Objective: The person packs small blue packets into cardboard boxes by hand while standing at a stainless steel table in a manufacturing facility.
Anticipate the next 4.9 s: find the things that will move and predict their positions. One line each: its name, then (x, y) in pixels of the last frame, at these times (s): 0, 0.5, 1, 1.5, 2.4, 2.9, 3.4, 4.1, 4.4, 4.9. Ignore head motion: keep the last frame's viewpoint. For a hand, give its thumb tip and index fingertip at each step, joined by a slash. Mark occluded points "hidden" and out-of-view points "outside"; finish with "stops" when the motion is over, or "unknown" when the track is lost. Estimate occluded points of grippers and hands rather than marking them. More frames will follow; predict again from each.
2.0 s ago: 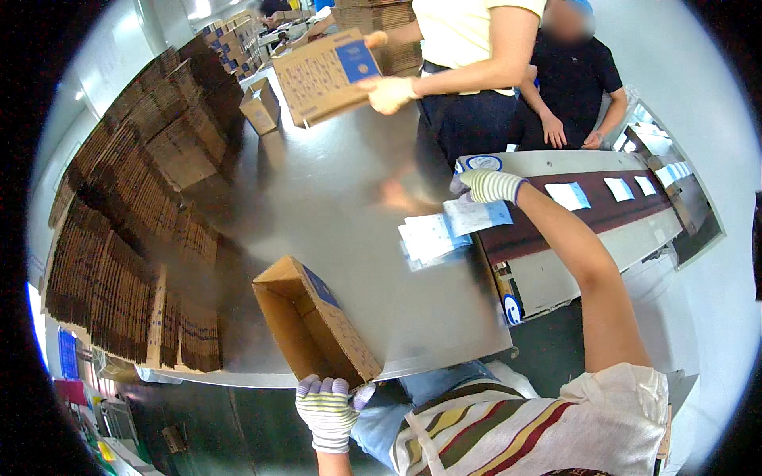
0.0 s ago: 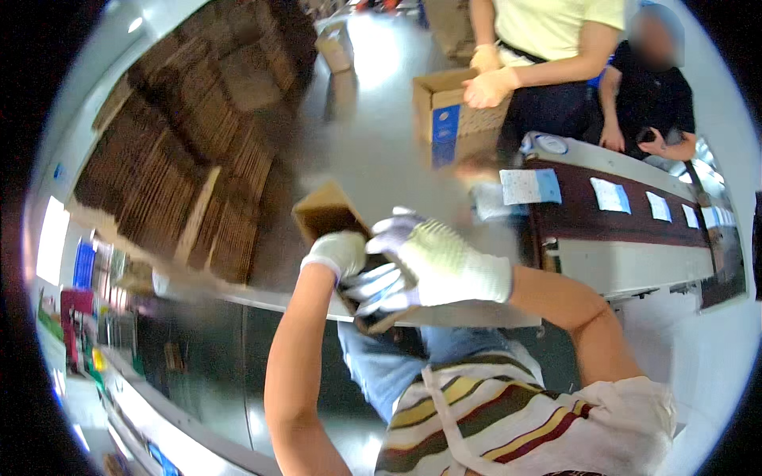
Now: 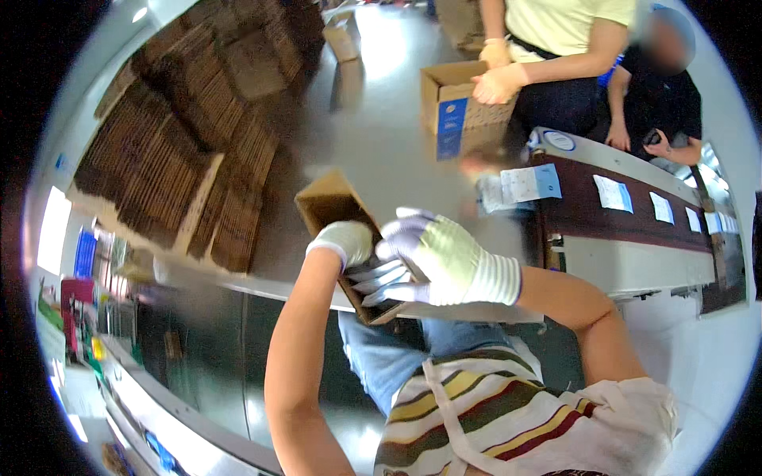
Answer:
brown cardboard box with blue label: (354, 246) (340, 229) (351, 245) (357, 241) (378, 264) (392, 256) (361, 245) stops
bunch of blue and white packets: (379, 281) (383, 286) (387, 292) (387, 297) (394, 290) (399, 286) (381, 287) (388, 296) stops
bunch of blue and white packets: (500, 193) (500, 193) (500, 193) (498, 191) (342, 199) (370, 235) (369, 250) (386, 269) stops
bunch of blue and white packets: hidden hidden hidden hidden (512, 184) (512, 184) (512, 184) (512, 184) (512, 184) (480, 224)
left hand: (362, 249)/(361, 251) (377, 267)/(370, 264) (391, 270)/(374, 272) (390, 279)/(375, 279) (395, 273)/(388, 271) (368, 191)/(362, 182) (363, 219)/(364, 208) (385, 251)/(374, 241) stops
right hand: (399, 297)/(383, 258) (385, 302)/(378, 293) (507, 174)/(503, 168) (502, 212)/(497, 194) (353, 222)/(338, 200) (393, 250)/(380, 206) (388, 323)/(383, 312) (458, 253)/(454, 233) (531, 160)/(527, 149) (492, 244)/(485, 204)

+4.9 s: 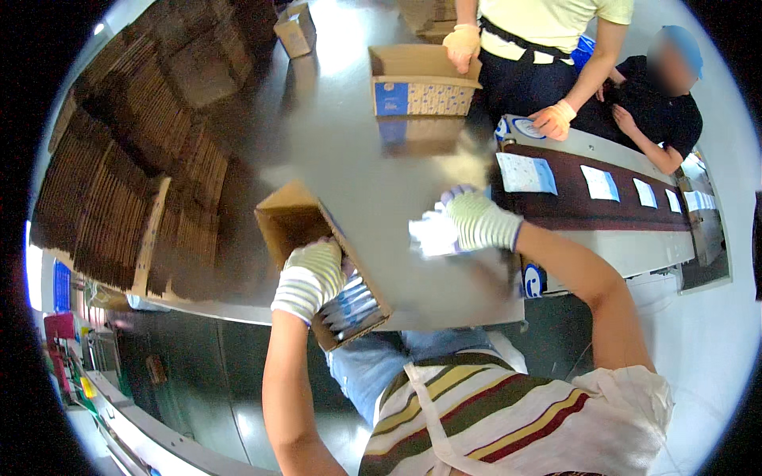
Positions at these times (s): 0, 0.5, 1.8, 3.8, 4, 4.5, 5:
brown cardboard box with blue label: (321, 264) (328, 257) (316, 258) (322, 36) stops
brown cardboard box with blue label: hidden hidden hidden (69, 158) hidden (291, 224) (295, 236)
bunch of blue and white packets: (441, 232) (412, 207) (302, 227) hidden hidden hidden hidden
left hand: (348, 262)/(332, 255) (354, 259)/(337, 252) (343, 271)/(332, 267) (54, 209)/(50, 191) unknown
right hand: (455, 248)/(446, 206) (422, 221)/(402, 188) (343, 335)/(344, 324) (390, 302)/(388, 280) (380, 305)/(377, 283) (383, 275)/(384, 249) (421, 189)/(417, 162)

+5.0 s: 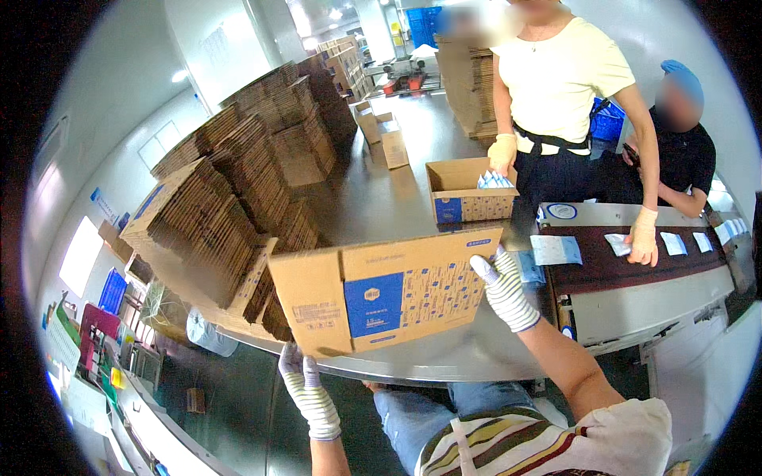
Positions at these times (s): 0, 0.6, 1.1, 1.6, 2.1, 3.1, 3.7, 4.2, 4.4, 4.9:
brown cardboard box with blue label: (383, 292) (401, 336) (409, 326) (411, 327) (413, 330) (406, 292) (400, 331) (412, 314) (401, 310) (393, 314)
left hand: (308, 358)/(294, 343) (308, 349)/(297, 337) (349, 353)/(340, 325) (348, 342)/(333, 313) (407, 334)/(389, 354) (404, 340)/(376, 317) (395, 383)/(400, 380) (404, 386)/(397, 360) (414, 379)/(395, 369) (387, 373)/(380, 370)
right hand: (475, 261)/(473, 243) (462, 309)/(459, 299) (456, 298)/(460, 264) (458, 312)/(454, 302) (448, 307)/(443, 300) (442, 310)/(454, 267) (398, 365)/(394, 344) (398, 321)/(410, 312) (396, 328)/(399, 317) (389, 331)/(390, 326)

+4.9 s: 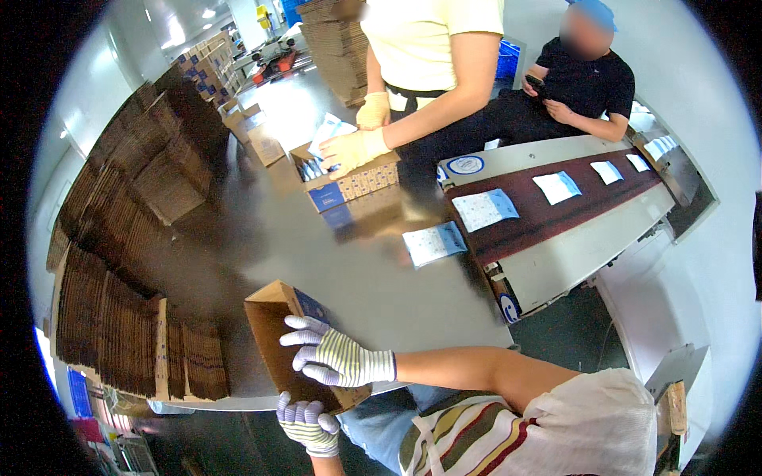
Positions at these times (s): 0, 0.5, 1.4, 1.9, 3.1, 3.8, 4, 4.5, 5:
brown cardboard box with blue label: (304, 347) (304, 349) (303, 348) (304, 348) (298, 348) (298, 343) (325, 367) (298, 327) (286, 350)
bunch of blue and white packets: (433, 243) (433, 243) (433, 243) (433, 243) (403, 293) (380, 330) (289, 351) (291, 373) (304, 396)
single blue and white packet: hidden hidden hidden hidden hidden (386, 289) (344, 346) stops
left hand: (324, 415)/(318, 410) (323, 409)/(322, 406) (323, 409)/(321, 408) (347, 408)/(327, 410) (340, 403)/(327, 410) (345, 398)/(324, 404) (351, 396)/(329, 396) (323, 410)/(313, 398) (310, 362)/(311, 357)
right hand: (306, 371)/(304, 364) (313, 369)/(305, 364) (310, 371)/(309, 364) (326, 370)/(308, 336) (439, 298)/(411, 261) (380, 342)/(355, 315) (306, 361)/(274, 327) (335, 368)/(306, 336) (331, 408)/(316, 400)

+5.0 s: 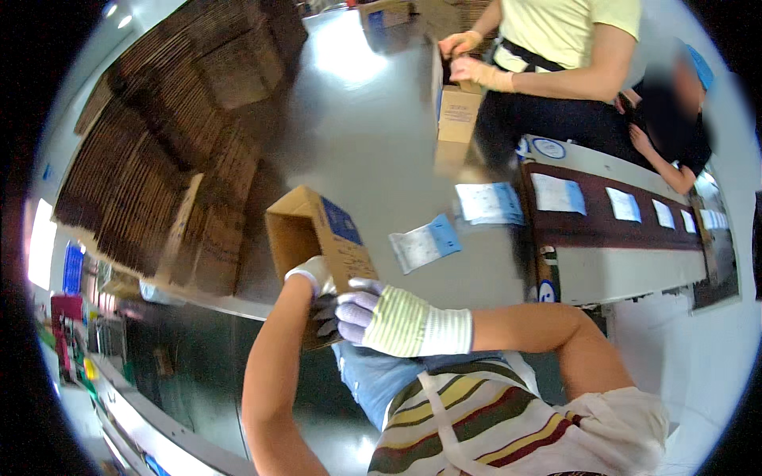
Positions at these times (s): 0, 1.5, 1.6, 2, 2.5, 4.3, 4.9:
brown cardboard box with blue label: (319, 262) (326, 249) (327, 250) (325, 245) (336, 252) (326, 265) (319, 272)
bunch of blue and white packets: (324, 315) hidden hidden hidden (355, 296) (350, 312) (333, 317)
bunch of blue and white packets: (488, 203) (435, 236) (426, 223) (299, 248) (343, 261) (339, 294) hidden
bunch of blue and white packets: hidden (503, 211) (503, 211) (503, 211) (503, 211) (384, 250) (430, 281)
single blue and white packet: (425, 243) (425, 243) (425, 243) (425, 243) (425, 243) (396, 277) hidden
left hand: (334, 283)/(336, 279) (385, 288)/(363, 281) (389, 289)/(365, 281) (379, 284)/(366, 275) (327, 227)/(318, 218) (342, 267)/(337, 264) (324, 272)/(321, 265)
right hand: (354, 336)/(340, 323) (450, 264)/(444, 224) (435, 255)/(426, 219) (322, 247)/(311, 224) (411, 218)/(413, 171) (381, 249)/(380, 237) (424, 291)/(417, 247)

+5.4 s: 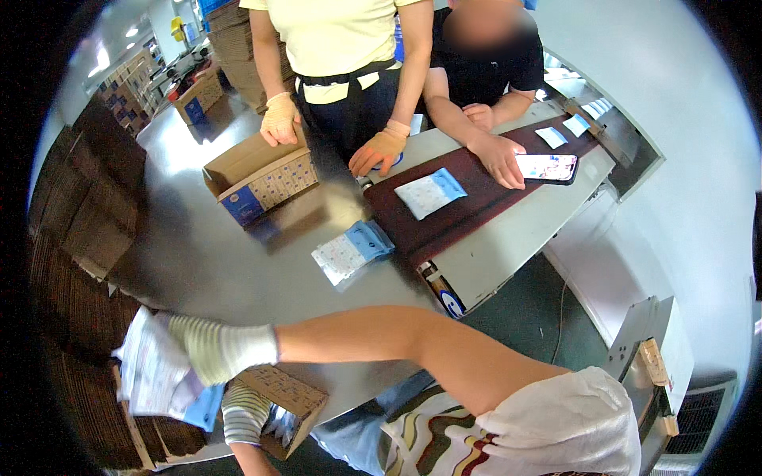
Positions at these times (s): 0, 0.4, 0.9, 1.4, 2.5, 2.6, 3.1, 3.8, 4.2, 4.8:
brown cardboard box with blue label: (272, 405) (271, 393) (276, 388) (271, 369) (270, 375) (266, 373) (259, 394) (217, 420) (94, 267) (94, 267)
bunch of blue and white packets: (281, 422) (289, 430) (291, 425) (295, 423) (296, 426) (295, 419) (296, 418) (280, 409) hidden hidden
bunch of blue and white packets: (167, 371) (186, 389) (204, 372) (234, 357) (235, 356) (233, 352) (229, 359) (210, 382) (134, 208) hidden
left hand: (266, 386)/(259, 379) (282, 389)/(276, 378) (282, 384)/(275, 373) (290, 380)/(282, 368) (290, 385)/(282, 373) (290, 385)/(279, 374) (285, 390)/(273, 384) (298, 429)/(271, 418) (299, 408)/(276, 398) (283, 412)/(261, 400)
right hand: (181, 372)/(169, 354) (205, 398)/(181, 364) (217, 369)/(198, 341) (355, 374)/(330, 343) (409, 377)/(383, 364) (409, 377)/(382, 365) (408, 377)/(379, 364) (312, 436)/(285, 431) (165, 275)/(150, 254) unknown

